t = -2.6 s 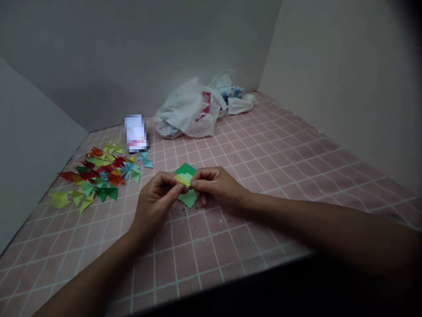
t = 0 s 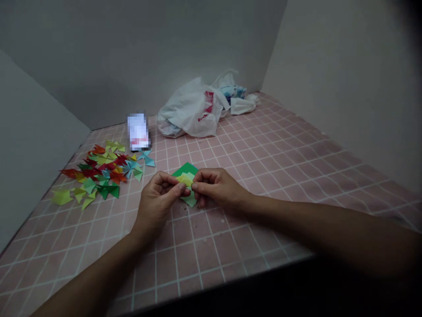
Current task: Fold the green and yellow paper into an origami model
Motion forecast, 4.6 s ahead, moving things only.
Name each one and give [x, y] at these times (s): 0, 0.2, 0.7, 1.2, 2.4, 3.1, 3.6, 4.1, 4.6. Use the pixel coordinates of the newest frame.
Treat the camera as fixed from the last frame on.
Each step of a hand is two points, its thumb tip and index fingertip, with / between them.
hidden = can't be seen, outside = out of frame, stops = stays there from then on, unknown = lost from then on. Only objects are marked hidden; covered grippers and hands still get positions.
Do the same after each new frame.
left hand: [187, 185]/[177, 185] [186, 184]/[176, 182] [186, 185]/[180, 185] [186, 185]/[180, 187] [187, 184]/[184, 189] [183, 178]/[185, 190] [188, 183]/[185, 196] [189, 185]/[186, 194] [191, 185]/[186, 191]
right hand: [189, 188]/[197, 192] [190, 187]/[197, 192] [189, 186]/[197, 192] [189, 188]/[196, 193] [189, 194]/[198, 195] [189, 190]/[198, 192] [186, 190]/[196, 194] [185, 192]/[198, 197] [192, 176]/[197, 181]

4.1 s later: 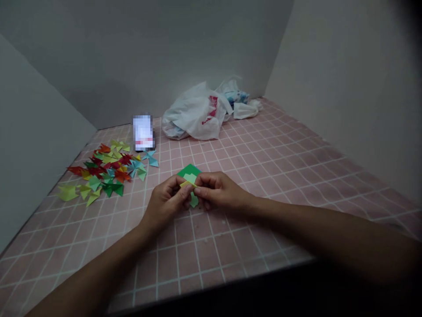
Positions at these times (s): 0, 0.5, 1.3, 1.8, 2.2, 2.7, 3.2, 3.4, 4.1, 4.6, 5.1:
small folded yellow paper: [188, 185] [192, 182] [192, 187] [198, 197] [198, 195] [195, 189] [191, 186] [189, 187] [192, 191] [191, 188] [194, 194]
left hand: [193, 186]/[189, 194] [194, 185]/[189, 192] [194, 186]/[189, 190] [201, 191]/[197, 197] [202, 190]/[196, 201] [198, 187]/[193, 197] [191, 185]/[186, 198] [190, 187]/[183, 200] [190, 191]/[191, 197] [189, 188]/[189, 196] [193, 190]/[188, 202]
right hand: [189, 192]/[200, 197] [195, 176]/[200, 182] [191, 189]/[198, 189] [192, 186]/[201, 192] [192, 179]/[202, 191] [192, 181]/[203, 194] [194, 187]/[198, 196] [192, 190]/[197, 198] [194, 194]/[197, 202] [192, 190]/[198, 198] [197, 189]/[203, 196]

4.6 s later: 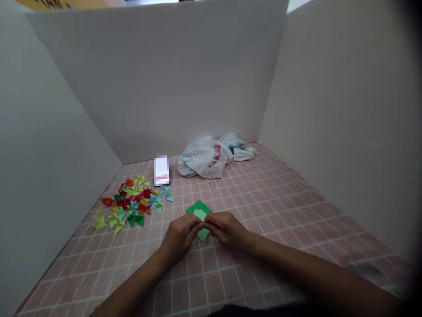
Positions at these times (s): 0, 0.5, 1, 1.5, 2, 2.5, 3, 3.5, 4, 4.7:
small folded yellow paper: [203, 224] [206, 230] [190, 168] [190, 167] [196, 175] [189, 167] stops
left hand: [202, 224]/[202, 231] [205, 226]/[201, 236] [193, 170]/[191, 177] [193, 169]/[193, 173] [199, 178]/[196, 182] [193, 171]/[191, 176] [188, 167]/[185, 166] stops
right hand: [204, 226]/[208, 232] [208, 225]/[213, 232] [190, 171]/[195, 174] [191, 164]/[195, 170] [191, 163]/[197, 176] [190, 163]/[195, 174] [190, 164]/[193, 171] [190, 163]/[192, 170] [189, 167]/[192, 170] [190, 168]/[190, 169]

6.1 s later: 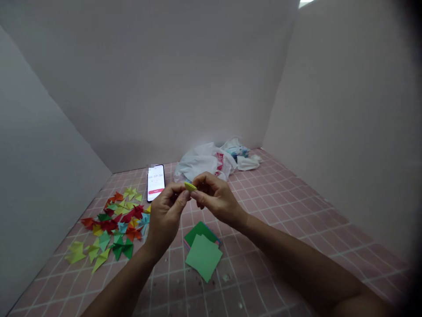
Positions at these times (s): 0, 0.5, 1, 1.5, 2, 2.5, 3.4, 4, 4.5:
small folded yellow paper: [190, 188] [190, 189] [189, 189] [186, 192] [186, 199] [183, 206] [183, 204] [186, 200] [188, 200]
left hand: [188, 192]/[190, 192] [189, 191]/[190, 191] [191, 193]/[189, 193] [185, 190]/[185, 193] [183, 189]/[183, 198] [181, 187]/[181, 203] [182, 186]/[182, 202] [184, 190]/[185, 202] [187, 192]/[187, 201]
right hand: [188, 194]/[194, 190] [194, 187]/[195, 192] [190, 192]/[195, 197] [186, 198]/[192, 202] [181, 206]/[191, 204] [185, 202]/[188, 210] [178, 210]/[186, 213] [180, 204]/[188, 204] [181, 203]/[192, 205]

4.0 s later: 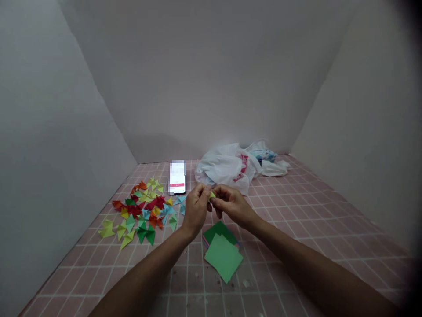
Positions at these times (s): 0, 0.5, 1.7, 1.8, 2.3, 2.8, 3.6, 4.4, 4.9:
left hand: [211, 185]/[210, 198] [213, 188]/[211, 197] [216, 190]/[217, 191] [217, 190]/[217, 191] [217, 192]/[214, 196] [216, 189]/[211, 196] [213, 187]/[210, 196] [220, 192]/[214, 198] [223, 195]/[216, 203]
right hand: [207, 199]/[214, 201] [207, 198]/[216, 202] [219, 188]/[221, 192] [220, 188]/[221, 193] [218, 187]/[219, 191] [210, 196]/[217, 201] [213, 193]/[216, 205] [216, 189]/[219, 201] [220, 186]/[224, 198]

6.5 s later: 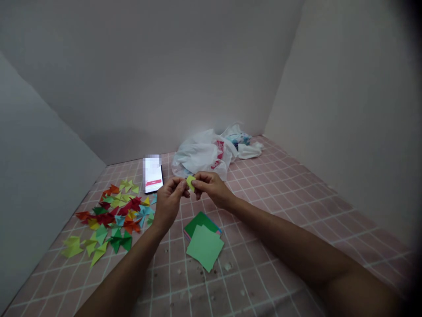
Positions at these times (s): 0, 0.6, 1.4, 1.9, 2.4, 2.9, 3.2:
left hand: [187, 182]/[187, 184] [188, 181]/[184, 181] [188, 185]/[187, 188] [190, 191]/[192, 194] [189, 192]/[189, 193] [186, 190]/[186, 191] [189, 189]/[186, 186]

